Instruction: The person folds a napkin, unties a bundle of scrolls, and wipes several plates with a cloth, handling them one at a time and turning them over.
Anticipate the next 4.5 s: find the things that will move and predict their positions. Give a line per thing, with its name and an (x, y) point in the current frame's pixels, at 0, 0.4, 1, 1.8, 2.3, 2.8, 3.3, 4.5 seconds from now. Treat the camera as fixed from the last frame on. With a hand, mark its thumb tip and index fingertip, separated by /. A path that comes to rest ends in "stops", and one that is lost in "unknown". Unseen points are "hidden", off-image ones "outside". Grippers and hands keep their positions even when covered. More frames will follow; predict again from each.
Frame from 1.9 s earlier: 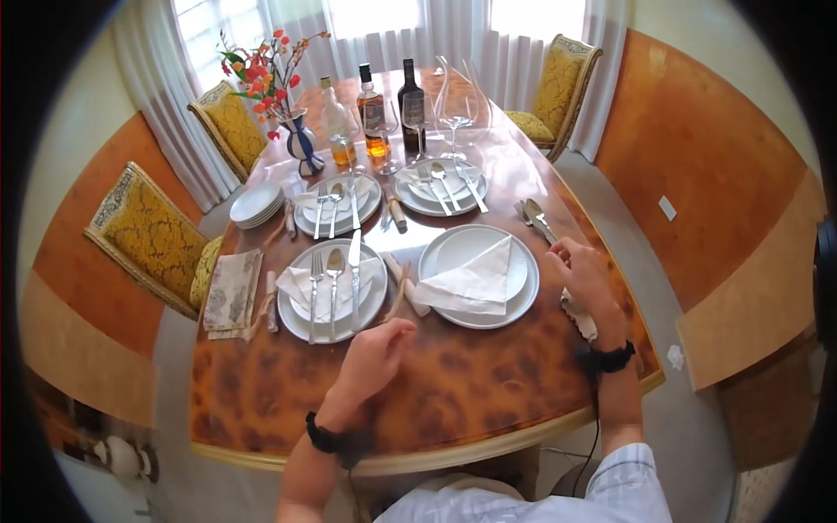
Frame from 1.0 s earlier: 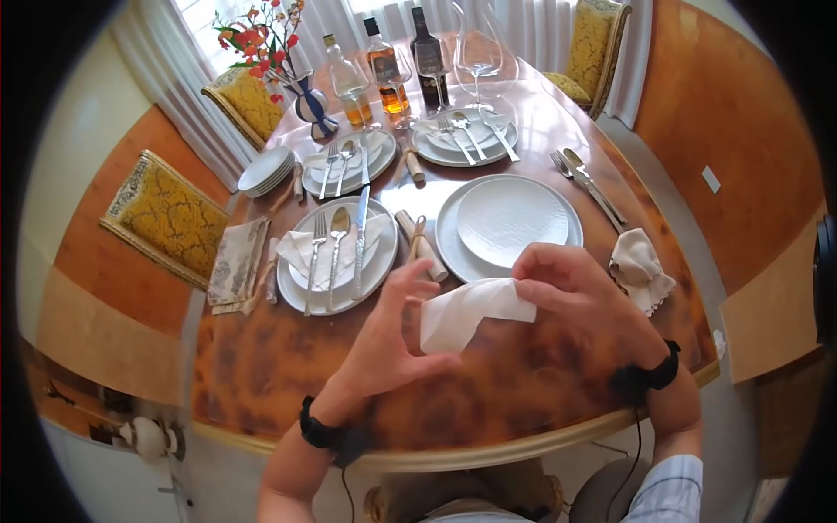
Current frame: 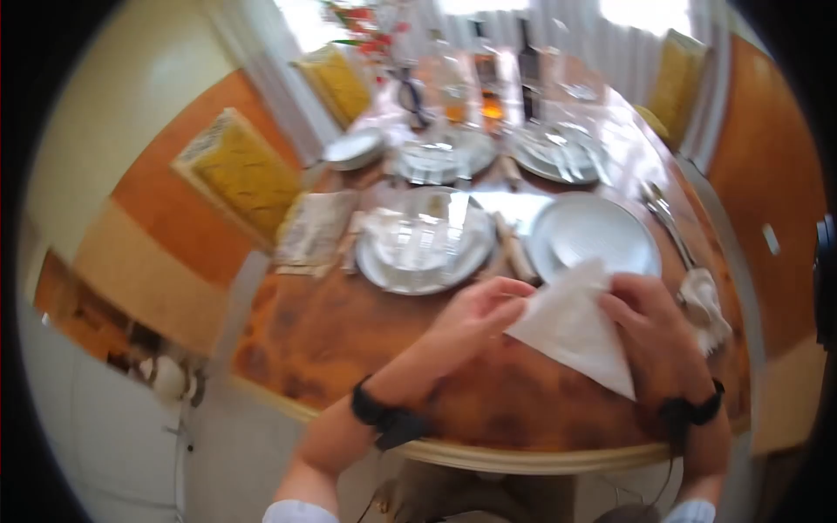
white paper napkin: (578, 324) (584, 311) (559, 343) (569, 322) (561, 330) (559, 329) (561, 329) (552, 396)
left hand: (529, 298)/(535, 292) (516, 294)/(529, 300) (545, 347)/(544, 315) (540, 346)/(544, 303) (543, 342)/(546, 331) (529, 331)/(532, 323) (532, 337)/(535, 328) (523, 362)/(519, 346)
right hand: (601, 300)/(600, 301) (613, 284)/(612, 277) (594, 324)/(582, 312) (600, 302)/(597, 299) (590, 316)/(592, 312) (598, 322)/(597, 313) (601, 328)/(594, 319) (604, 370)/(608, 356)

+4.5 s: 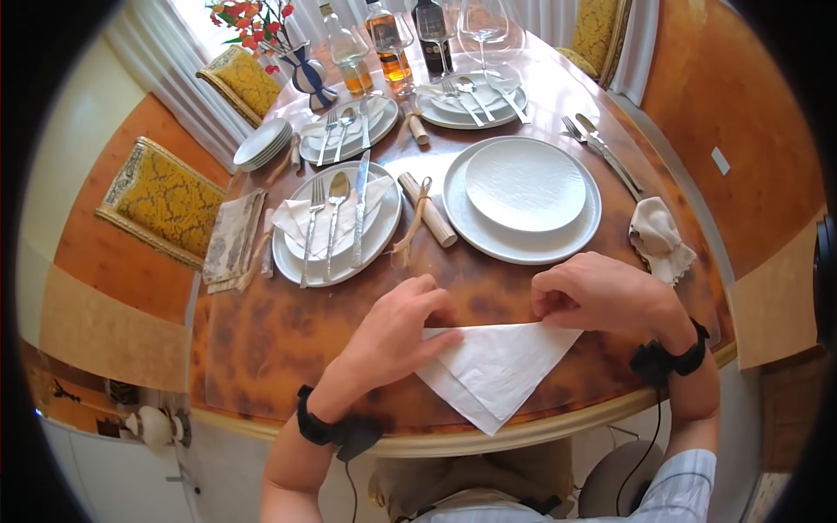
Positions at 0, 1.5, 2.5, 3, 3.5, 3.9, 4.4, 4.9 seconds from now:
left hand: (455, 335)/(447, 318) (461, 332)/(453, 320) (459, 339)/(462, 321) stops
right hand: (551, 327)/(553, 310) (544, 313)/(549, 301) (543, 312)/(552, 302) (544, 308)/(550, 300) (550, 296)/(555, 297) stops

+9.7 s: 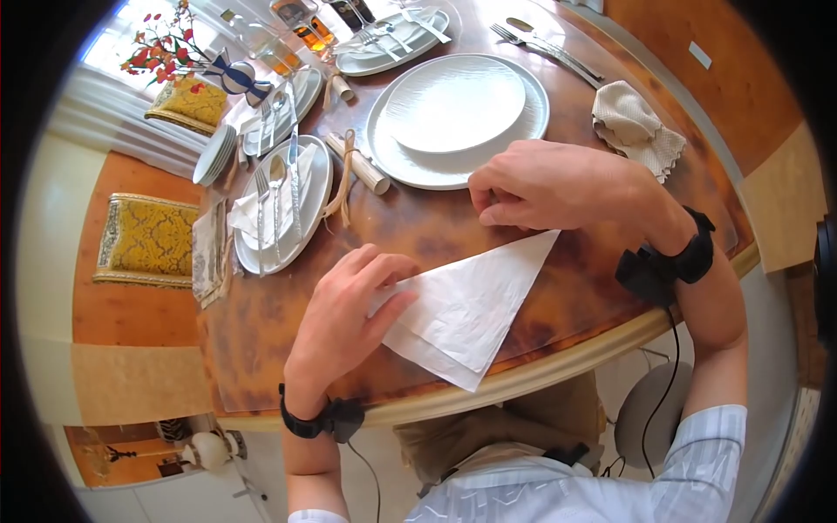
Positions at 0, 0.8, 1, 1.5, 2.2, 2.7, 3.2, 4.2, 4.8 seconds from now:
white paper napkin: (467, 303) (466, 304) (465, 304) (466, 303) (463, 305) (456, 301) (462, 284) (417, 274) (405, 232)
left hand: (410, 294)/(409, 272) (410, 294)/(408, 271) (411, 294)/(408, 272) (410, 294)/(408, 271) (409, 296)/(400, 279) (400, 290)/(383, 288) (394, 307)/(399, 286) (386, 278)/(405, 265) (335, 238)/(350, 232)
right hand: (496, 215)/(499, 213) (490, 213)/(499, 207) (490, 214)/(499, 207) (489, 213)/(499, 207) (491, 213)/(506, 208) (489, 224)/(500, 215) (490, 197)/(498, 195) (430, 268)/(395, 211) (447, 167)/(433, 171)

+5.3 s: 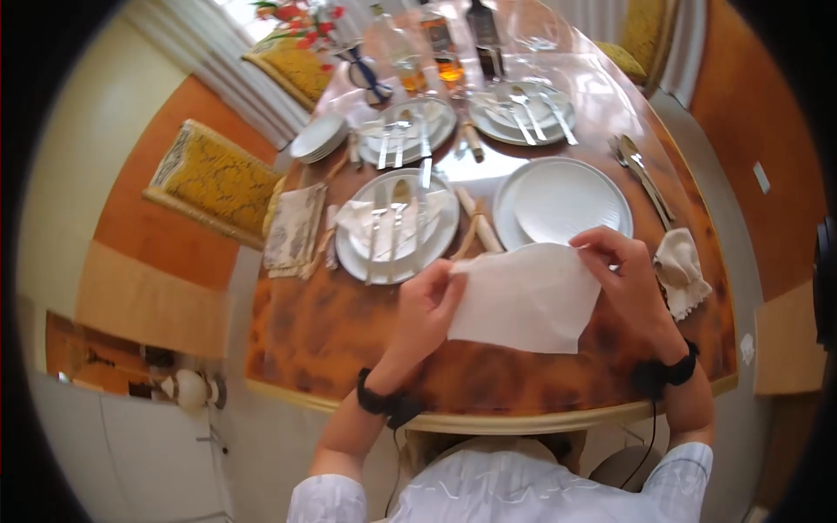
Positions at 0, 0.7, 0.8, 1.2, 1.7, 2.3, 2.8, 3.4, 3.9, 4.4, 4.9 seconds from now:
white paper napkin: (523, 298) (319, 327) (305, 324) (291, 314) stops
small white textured plate: (566, 203) (566, 203) (566, 203) (566, 203) (566, 203) (567, 208) (563, 213) (474, 227) (395, 185) (288, 157) (313, 130)
left hand: (465, 276)/(464, 282) (291, 308)/(296, 311) (275, 306)/(279, 310) (246, 289)/(246, 288) (369, 242)/(377, 242) (508, 316)/(508, 310) (504, 312)/(506, 303) (433, 242)/(443, 225) (369, 220)/(375, 199) (272, 175)/(278, 161) (300, 141)/(301, 137)
right hand: (585, 253)/(577, 243) (588, 234)/(577, 231) (568, 243)/(558, 240) (512, 230)/(500, 229) (614, 179)/(606, 176) (609, 213)/(622, 202) (607, 216)/(610, 209) (547, 224)/(540, 213) (571, 209)/(570, 202) (560, 222)/(558, 218) (559, 224)/(555, 220)

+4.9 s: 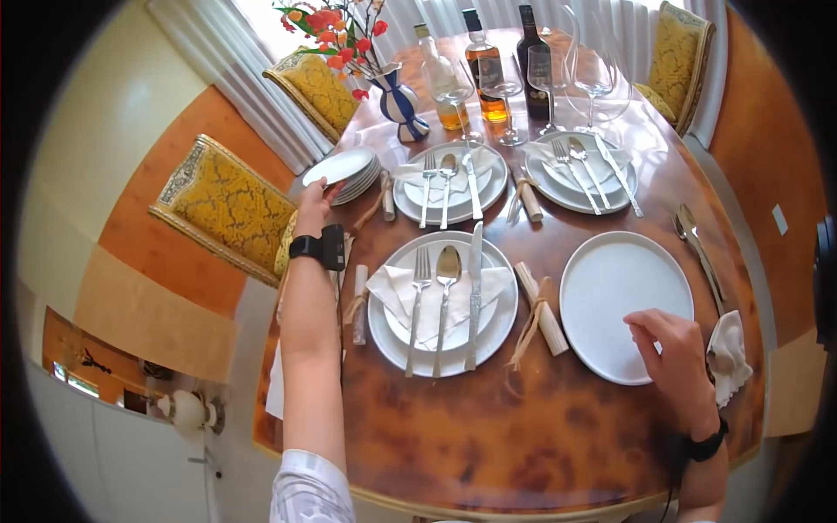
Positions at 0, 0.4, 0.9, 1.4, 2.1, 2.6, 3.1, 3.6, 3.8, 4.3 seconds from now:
left hand: (324, 177)/(325, 172) (318, 185)/(323, 189) (331, 216)/(335, 215) (464, 335)/(464, 327) (467, 379)/(467, 372) (482, 406)/(479, 394) (483, 408)/(483, 391) (481, 406)/(479, 389) (480, 405)/(473, 393) (482, 406)/(482, 385)
right hand: (638, 327)/(635, 322) (637, 335)/(634, 330) (654, 321)/(653, 315) (668, 307)/(665, 298) (571, 411)/(565, 402) (597, 374)/(600, 361) (559, 373)/(562, 358) (539, 353)/(558, 336) (533, 375)/(553, 361) (542, 332)/(542, 310)

